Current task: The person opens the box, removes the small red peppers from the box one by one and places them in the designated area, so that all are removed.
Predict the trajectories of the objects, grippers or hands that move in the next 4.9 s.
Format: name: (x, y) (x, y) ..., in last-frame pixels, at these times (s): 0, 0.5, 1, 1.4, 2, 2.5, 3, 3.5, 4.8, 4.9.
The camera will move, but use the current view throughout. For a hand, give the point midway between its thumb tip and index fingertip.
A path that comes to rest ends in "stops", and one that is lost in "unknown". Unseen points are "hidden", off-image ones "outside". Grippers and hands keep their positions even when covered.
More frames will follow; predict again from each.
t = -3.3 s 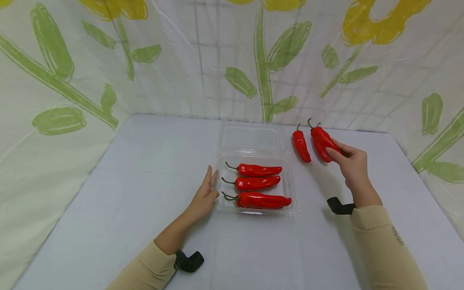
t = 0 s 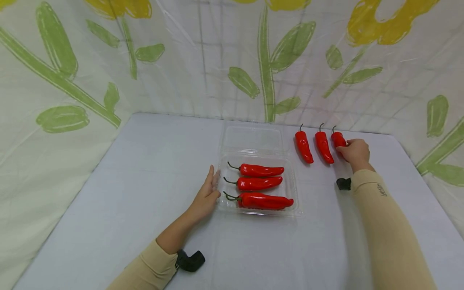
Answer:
right hand: (342, 146) (341, 147) (343, 135) (335, 133) (321, 144) (311, 151) (292, 164) (271, 183) (257, 203) (257, 204)

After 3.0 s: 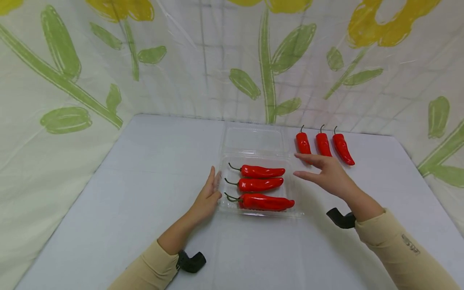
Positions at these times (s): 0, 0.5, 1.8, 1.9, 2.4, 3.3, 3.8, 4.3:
small red pepper: (267, 202) (267, 202) (263, 201) (264, 201) (264, 199) (276, 185) (286, 181) (305, 174)
right hand: (292, 165) (272, 184) (257, 204) (258, 204) (259, 201) (272, 185) (284, 182) (303, 175)

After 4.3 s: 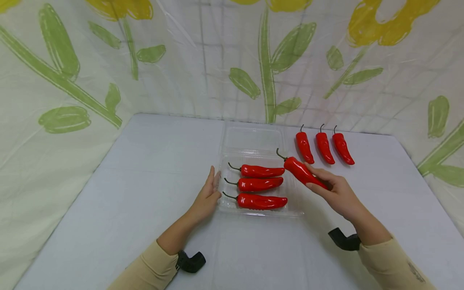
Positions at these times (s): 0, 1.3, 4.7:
small red pepper: (304, 174) (351, 155) hidden
right hand: (303, 175) (353, 156) unknown

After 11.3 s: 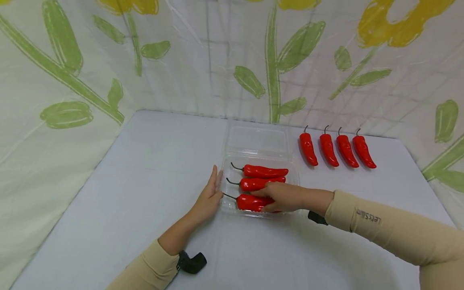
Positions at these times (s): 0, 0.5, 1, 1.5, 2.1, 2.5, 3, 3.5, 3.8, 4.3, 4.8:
small red pepper: (257, 204) (256, 204) (256, 204) (261, 200) (266, 194) (270, 195) (278, 196) (295, 197) (307, 192) (324, 194) (326, 196)
right hand: (253, 206) (250, 202) (249, 202) (253, 199) (263, 192) (266, 190) (276, 191) (294, 190) (307, 187) (325, 186) (329, 188)

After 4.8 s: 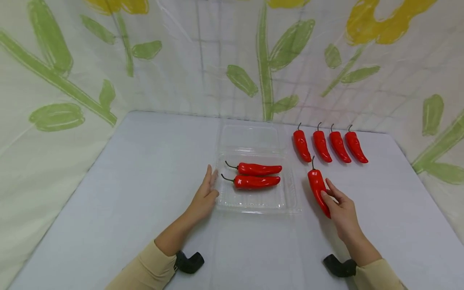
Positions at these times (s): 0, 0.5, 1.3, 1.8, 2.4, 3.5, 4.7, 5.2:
small red pepper: (319, 192) (315, 193) (312, 196) (312, 197) (313, 207) stops
right hand: (322, 184) (317, 190) (313, 192) (314, 191) (301, 178) (269, 185) (255, 188) (251, 192)

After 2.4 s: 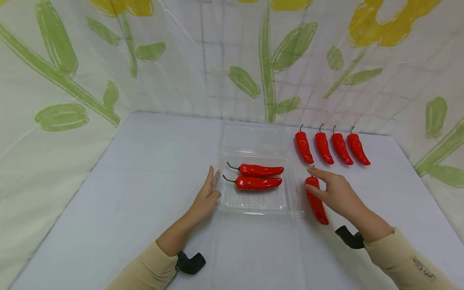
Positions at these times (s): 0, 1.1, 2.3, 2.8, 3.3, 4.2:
small red pepper: (258, 184) (258, 184) (254, 183) (251, 186) (252, 191) (253, 192)
right hand: (303, 180) (271, 186) (257, 189) (253, 193) (247, 192) (244, 191)

